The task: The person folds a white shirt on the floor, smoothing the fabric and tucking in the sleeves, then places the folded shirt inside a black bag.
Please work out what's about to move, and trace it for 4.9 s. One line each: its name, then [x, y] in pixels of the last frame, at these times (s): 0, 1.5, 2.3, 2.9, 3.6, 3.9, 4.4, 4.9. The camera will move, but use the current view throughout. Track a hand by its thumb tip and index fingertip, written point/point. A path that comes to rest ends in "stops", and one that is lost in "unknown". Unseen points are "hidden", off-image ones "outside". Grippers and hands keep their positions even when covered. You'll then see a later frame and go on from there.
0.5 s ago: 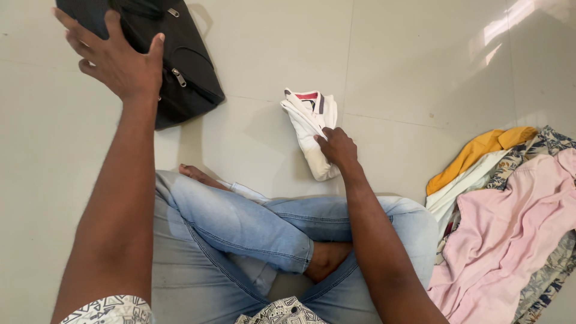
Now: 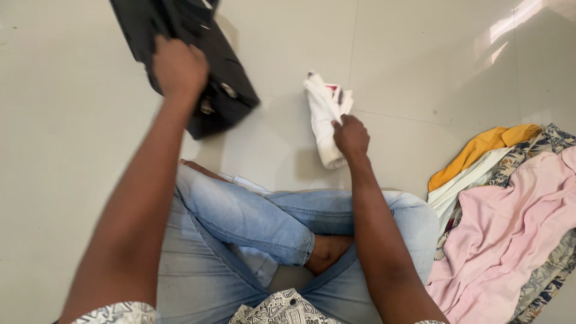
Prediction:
black bag: [193, 63] [284, 113] [284, 93] [283, 89] [278, 85] [275, 88] [276, 85] [277, 82]
folded white shirt: [328, 119] [271, 47] [263, 74] [266, 75] [270, 67] [266, 58] [261, 66] [263, 71]
left hand: [193, 48]/[183, 57] [228, 72]/[218, 28] [232, 74]/[215, 29] [229, 73]/[212, 26] [213, 87]/[212, 46] [211, 87]/[211, 46] [213, 82]/[211, 38] [222, 82]/[215, 30]
right hand: [334, 123]/[342, 119] [291, 71]/[298, 73] [269, 54]/[278, 51] [289, 59]/[284, 51] [261, 108]/[245, 90] [277, 61]/[279, 63] [262, 80]/[252, 57] [260, 51]/[272, 23]

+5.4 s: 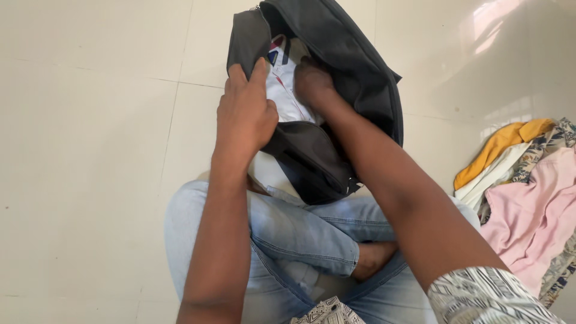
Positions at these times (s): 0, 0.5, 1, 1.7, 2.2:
black bag: [320, 103] [308, 95] [305, 102] [245, 97] [144, 101]
folded white shirt: [286, 90] [320, 87] hidden hidden hidden
left hand: [262, 102]/[260, 58] [256, 79]/[263, 49] [247, 52]/[260, 37] [198, 82]/[175, 73] [103, 192]/[82, 186]
right hand: [297, 81]/[303, 73] [315, 111]/[301, 100] [364, 131]/[363, 115] [399, 115]/[390, 109] [349, 148]/[349, 146]

